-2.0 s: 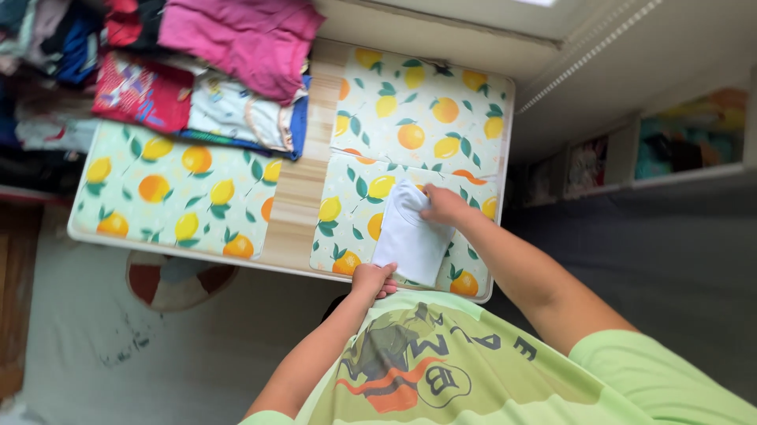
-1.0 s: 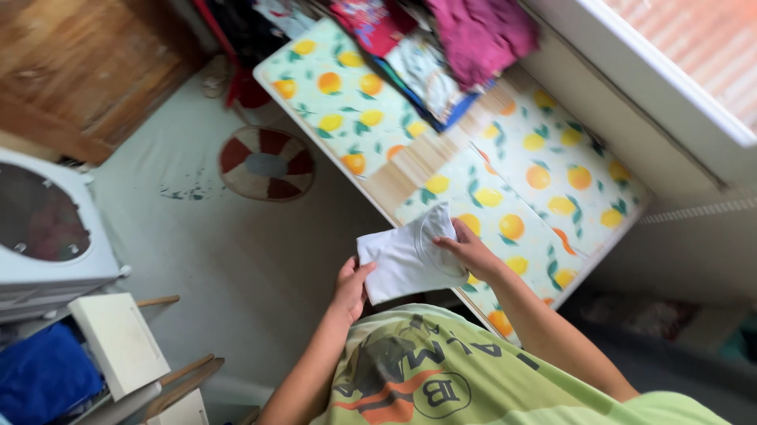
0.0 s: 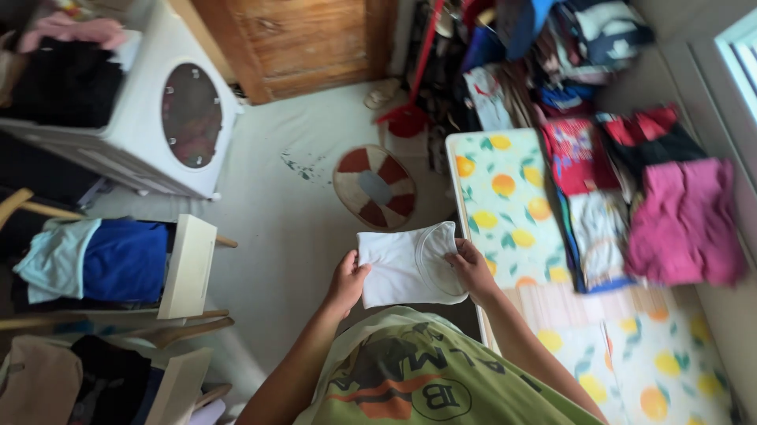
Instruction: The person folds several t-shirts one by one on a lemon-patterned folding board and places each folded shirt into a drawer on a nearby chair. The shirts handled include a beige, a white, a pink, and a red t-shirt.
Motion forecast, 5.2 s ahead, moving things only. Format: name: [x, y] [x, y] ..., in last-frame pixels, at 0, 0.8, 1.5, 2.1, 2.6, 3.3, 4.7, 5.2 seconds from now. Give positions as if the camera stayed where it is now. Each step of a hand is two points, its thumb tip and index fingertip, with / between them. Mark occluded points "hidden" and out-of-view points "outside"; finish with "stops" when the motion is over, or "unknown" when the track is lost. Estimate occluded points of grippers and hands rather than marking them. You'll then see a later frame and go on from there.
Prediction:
white t-shirt: [410, 266] [343, 204] [262, 205] [228, 246] [196, 283] [141, 330] [75, 419] [105, 414]
left hand: [369, 264]/[368, 254] [301, 210]/[297, 204] [234, 241]/[229, 237] [223, 288]/[215, 289] [193, 328]/[185, 330] [142, 371]/[139, 386] outside outside
right hand: [448, 254]/[444, 245] [372, 180]/[368, 175] [267, 166]/[263, 164] [204, 209]/[198, 211] [169, 249]/[164, 251] [109, 302]/[106, 308] [90, 380]/[78, 372] [152, 377]/[146, 377]

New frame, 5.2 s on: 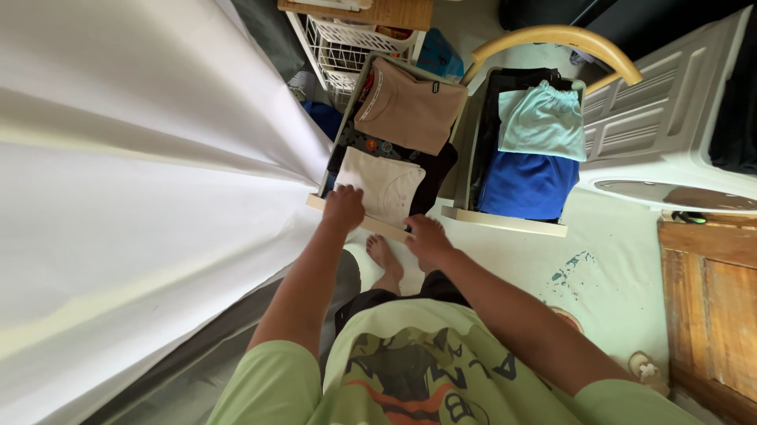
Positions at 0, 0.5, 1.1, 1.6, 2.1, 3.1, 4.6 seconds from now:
left hand: [357, 205]/[355, 197] [358, 197]/[354, 183] [358, 200]/[356, 180] [388, 258]/[384, 239] [383, 318]/[376, 310] outside outside
right hand: [410, 240]/[408, 225] [422, 208]/[426, 195] [431, 177]/[431, 169] [421, 190]/[421, 174] [422, 268]/[414, 262] outside outside

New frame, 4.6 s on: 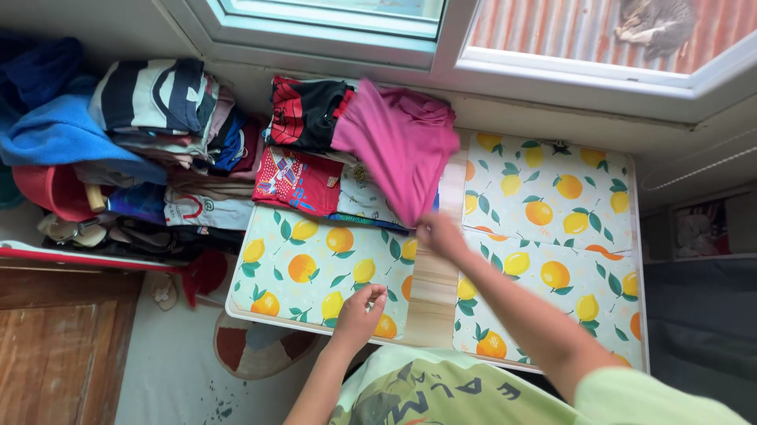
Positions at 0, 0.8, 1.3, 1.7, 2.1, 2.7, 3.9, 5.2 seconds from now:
pink t-shirt: [399, 144] [417, 418] outside outside outside outside outside outside
left hand: [385, 298]/[384, 289] outside outside outside outside outside outside outside
right hand: [420, 228]/[416, 224] outside/[418, 404] outside outside outside outside outside outside

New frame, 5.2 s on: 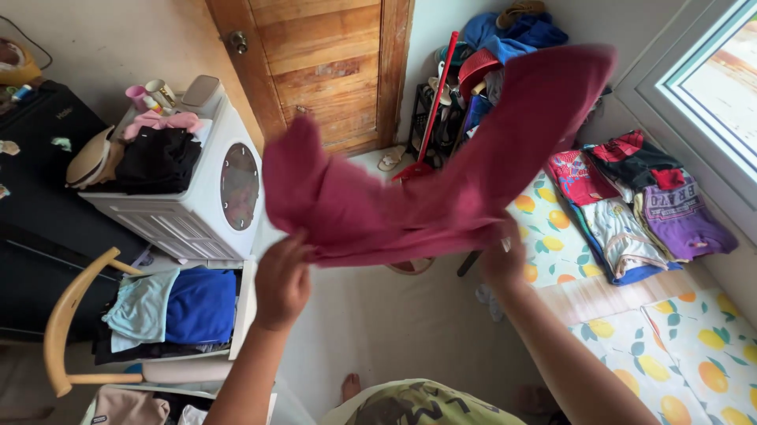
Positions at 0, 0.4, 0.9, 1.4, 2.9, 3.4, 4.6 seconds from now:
pink t-shirt: [426, 195] [387, 354] [489, 353] outside [646, 347] [665, 371] [685, 378]
left hand: [300, 264]/[306, 252] [326, 326]/[323, 330] [457, 337]/[456, 326] outside [536, 266]/[530, 261] [667, 302]/[675, 296] [635, 335]/[650, 324]
right hand: [483, 229]/[483, 220] [469, 342]/[461, 332] outside/[587, 422] outside [660, 370]/[685, 371] outside outside

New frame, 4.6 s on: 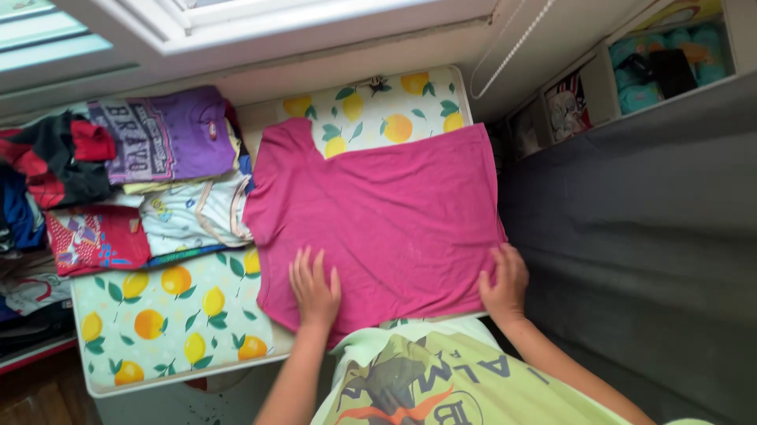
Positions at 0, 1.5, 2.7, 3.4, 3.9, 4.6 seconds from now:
pink t-shirt: [378, 230] [384, 250] [383, 256] [377, 230] [375, 230] [375, 241]
left hand: [333, 272]/[321, 253] [313, 364]/[317, 361] [283, 373]/[287, 369] [268, 326]/[264, 324] [306, 289]/[301, 269] [321, 335]/[317, 325]
right hand: [485, 273]/[495, 252] [528, 292]/[531, 286] [523, 297]/[521, 290] [516, 234]/[518, 231] [455, 266]/[455, 255] [481, 272]/[481, 260]

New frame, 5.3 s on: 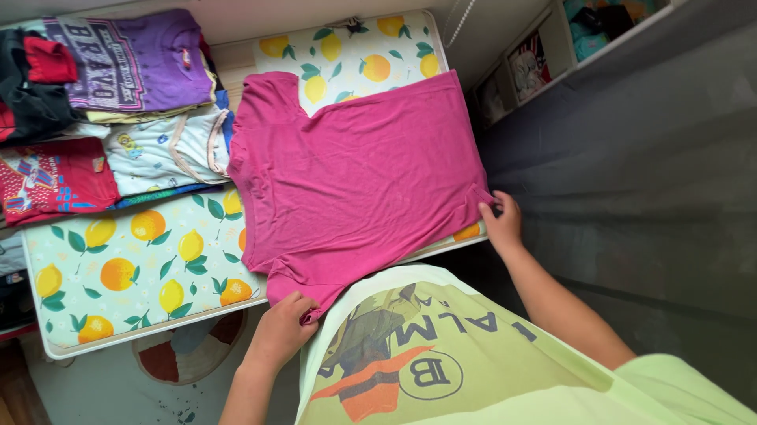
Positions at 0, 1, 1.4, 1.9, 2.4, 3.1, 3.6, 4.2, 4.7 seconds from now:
pink t-shirt: [361, 189] [367, 188] [360, 162] [361, 165] [364, 160] [362, 163] [360, 166] [362, 180] [361, 178]
left hand: [314, 321]/[314, 307] [297, 319]/[302, 313] [258, 203]/[256, 221] [262, 248]/[249, 243] [277, 212]/[255, 199] [300, 234]/[270, 212] [269, 265]/[266, 248] [262, 202]/[261, 179] [271, 252]/[268, 238]
right hand: [482, 206]/[492, 197] [498, 216]/[502, 204] [484, 182]/[482, 165] [493, 166]/[494, 166] [432, 200]/[437, 182] [403, 212]/[407, 180] [455, 205]/[455, 196] [326, 200]/[318, 183] [319, 236]/[308, 232]

